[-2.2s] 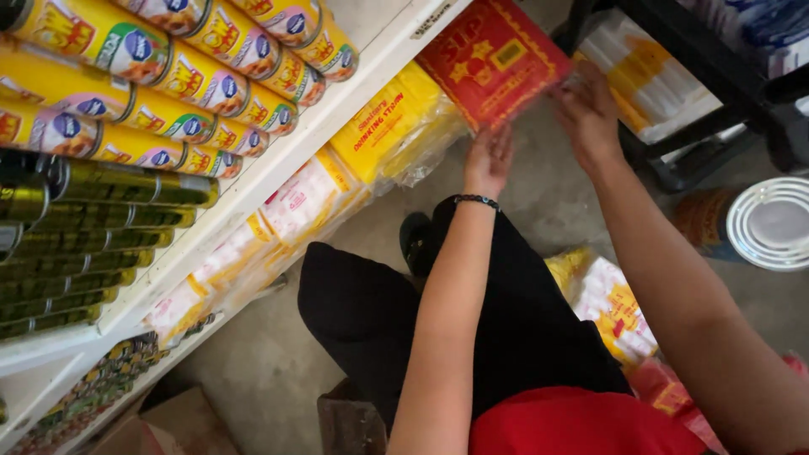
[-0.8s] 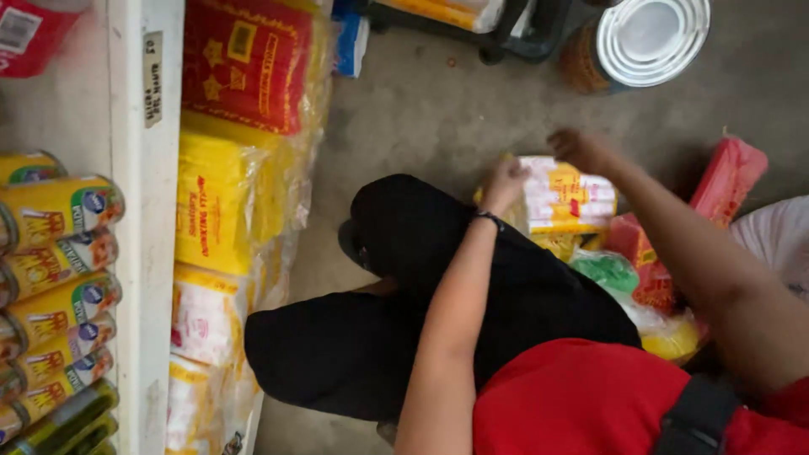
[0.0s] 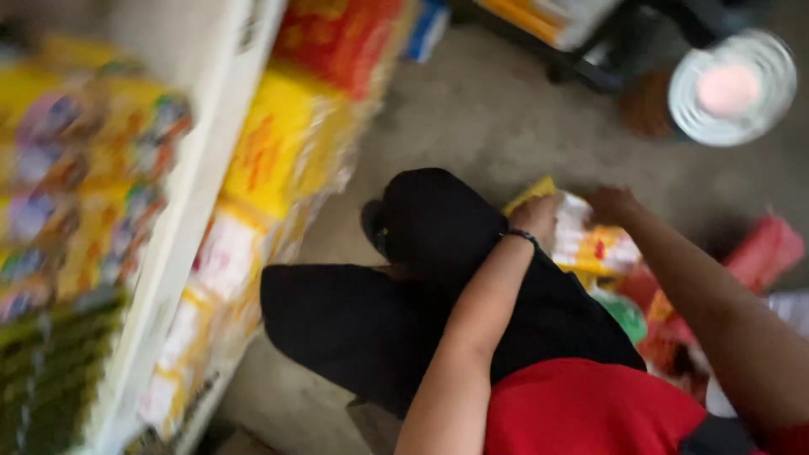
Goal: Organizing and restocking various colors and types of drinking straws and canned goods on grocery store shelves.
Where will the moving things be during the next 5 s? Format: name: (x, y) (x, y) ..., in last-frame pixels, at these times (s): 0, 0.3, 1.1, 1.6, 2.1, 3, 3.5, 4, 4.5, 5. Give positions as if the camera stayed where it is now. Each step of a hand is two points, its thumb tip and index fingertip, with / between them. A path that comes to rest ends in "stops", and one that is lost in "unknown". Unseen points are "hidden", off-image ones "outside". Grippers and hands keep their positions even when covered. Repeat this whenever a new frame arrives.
white and yellow pack of ice bags: (592, 240) (546, 209) (286, 314) (247, 307) (242, 315) (240, 288) (241, 271) (234, 290) (225, 308) (228, 305)
left hand: (560, 208)/(557, 207) (529, 214)/(512, 183) (298, 352)/(281, 337) (246, 332)/(234, 315) (241, 332)/(215, 319) (296, 320)/(217, 322) (294, 275)/(224, 269) (287, 273)/(244, 266) (285, 337)/(211, 319) (275, 335)/(189, 329)
right hand: (588, 228)/(578, 195) (560, 221)/(561, 191) (273, 286)/(269, 263) (286, 320)/(268, 267) (273, 324)/(254, 277) (278, 265)/(258, 221) unknown

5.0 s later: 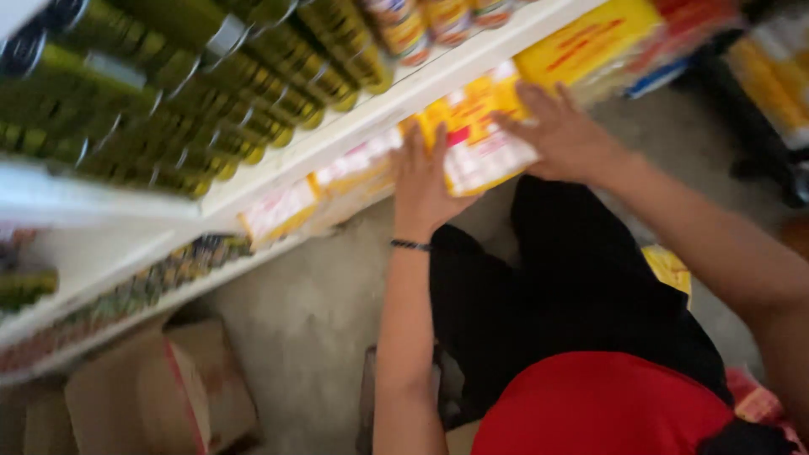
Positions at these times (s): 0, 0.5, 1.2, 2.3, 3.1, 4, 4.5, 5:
white and yellow pack of ice bags: (478, 130) (463, 129) (463, 125) (461, 114) (458, 112) (465, 106) stops
left hand: (481, 191)/(437, 125) (471, 188)/(437, 122) (460, 178)/(420, 122) (435, 156)/(423, 124) (450, 149)/(435, 122) (454, 143)/(428, 121) stops
right hand: (531, 170)/(497, 115) (521, 160)/(486, 111) (524, 151)/(494, 87) (518, 117)/(506, 87) (477, 128)/(500, 77) (491, 136)/(495, 90) (491, 137)/(494, 89) (503, 137)/(498, 101)

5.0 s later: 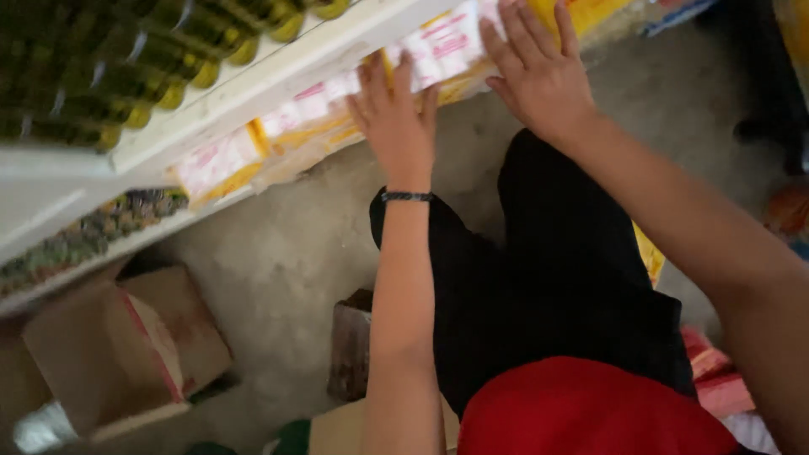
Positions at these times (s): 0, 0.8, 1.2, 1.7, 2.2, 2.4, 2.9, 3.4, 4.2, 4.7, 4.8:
yellow pack of drinking straws: (648, 255) (648, 255) (676, 251) outside outside outside (803, 122) outside outside outside outside
left hand: (436, 85)/(406, 52) (628, 194)/(613, 163) (687, 245)/(659, 233) (730, 221)/(710, 179) (741, 172)/(731, 144) (704, 177)/(700, 166) (718, 191)/(701, 178) (752, 187)/(754, 173) (808, 237)/outside (772, 155)/(767, 151) (794, 156)/(789, 145)
right hand: (496, 79)/(494, 30) (657, 277)/(684, 260) (659, 270)/(661, 263) outside (804, 192)/(789, 147) outside (772, 194)/outside outside outside unknown

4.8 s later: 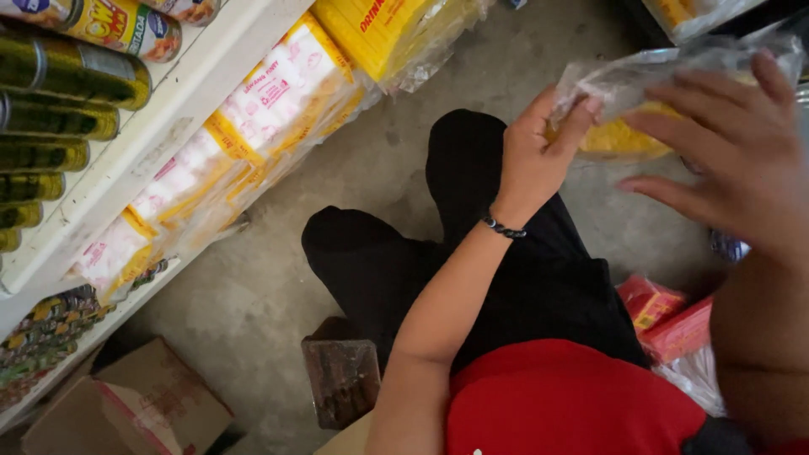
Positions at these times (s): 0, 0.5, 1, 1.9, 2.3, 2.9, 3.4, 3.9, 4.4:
yellow pack of drinking straws: (632, 126) (649, 149) (633, 81) outside outside outside outside stops
left hand: (590, 104)/(587, 94) (596, 173)/(601, 118) (571, 48)/(555, 41) outside outside outside (625, 157)/(622, 159) (611, 260)/(616, 243) (607, 294)/(621, 279)
right hand: (643, 184)/(650, 114) (673, 162)/(668, 111) (637, 115)/(643, 55) outside outside outside (592, 231)/(587, 222) (671, 249)/(673, 252) (670, 303)/(673, 306)

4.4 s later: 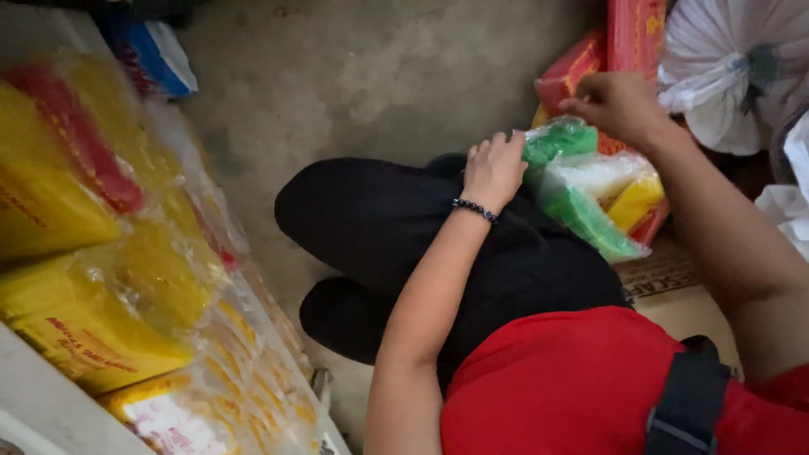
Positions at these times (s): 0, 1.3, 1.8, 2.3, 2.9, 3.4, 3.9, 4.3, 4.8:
green pack of drinking straws: (592, 225) (636, 132) (418, 134) (197, 196) (95, 227) (65, 207) outside stops
left hand: (523, 163)/(516, 139) (559, 144)/(553, 122) (356, 149)/(337, 113) (324, 174)/(276, 153) (181, 182)/(176, 151) (116, 164)/(121, 149) (112, 188)/(141, 167) (473, 100)/(448, 93) (555, 162)/(544, 136)
right hand: (570, 105)/(578, 97) (651, 94)/(762, 10) (528, 143)/(496, 97) (335, 122)/(316, 79) (191, 109)/(141, 31) (54, 110)/(45, 88) (54, 88)/(31, 61) (426, 80)/(421, 78) (639, 96)/(647, 101)

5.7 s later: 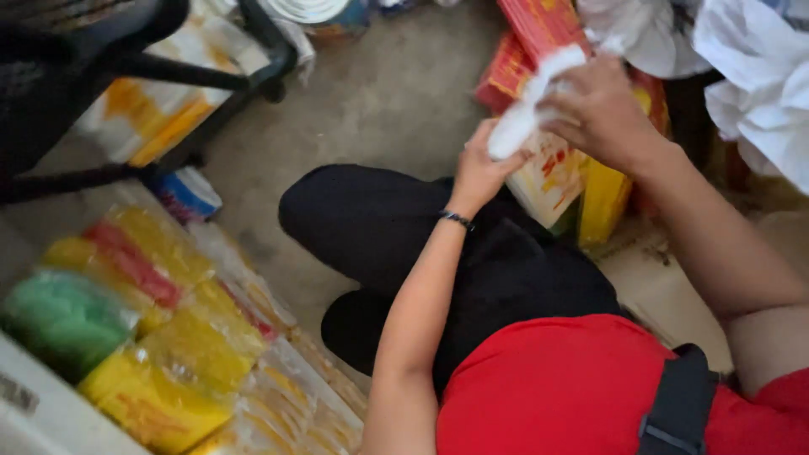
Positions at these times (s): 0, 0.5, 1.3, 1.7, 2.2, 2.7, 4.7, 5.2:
white pack of drinking straws: (544, 139) (355, 152) (112, 293) (117, 278) (124, 328) (113, 337) (52, 312) (52, 312)
left hand: (530, 152)/(508, 123) (293, 210)/(262, 188) (164, 321)/(129, 329) (174, 320)/(137, 323) (179, 317)/(149, 319) (171, 343)/(134, 360) unknown
right hand: (549, 134)/(553, 113) (451, 123)/(426, 104) (174, 229)/(150, 201) (159, 203)/(129, 184) (138, 279)/(122, 247) (91, 246)/(103, 242) (490, 162)/(479, 147) (569, 171)/(573, 156)

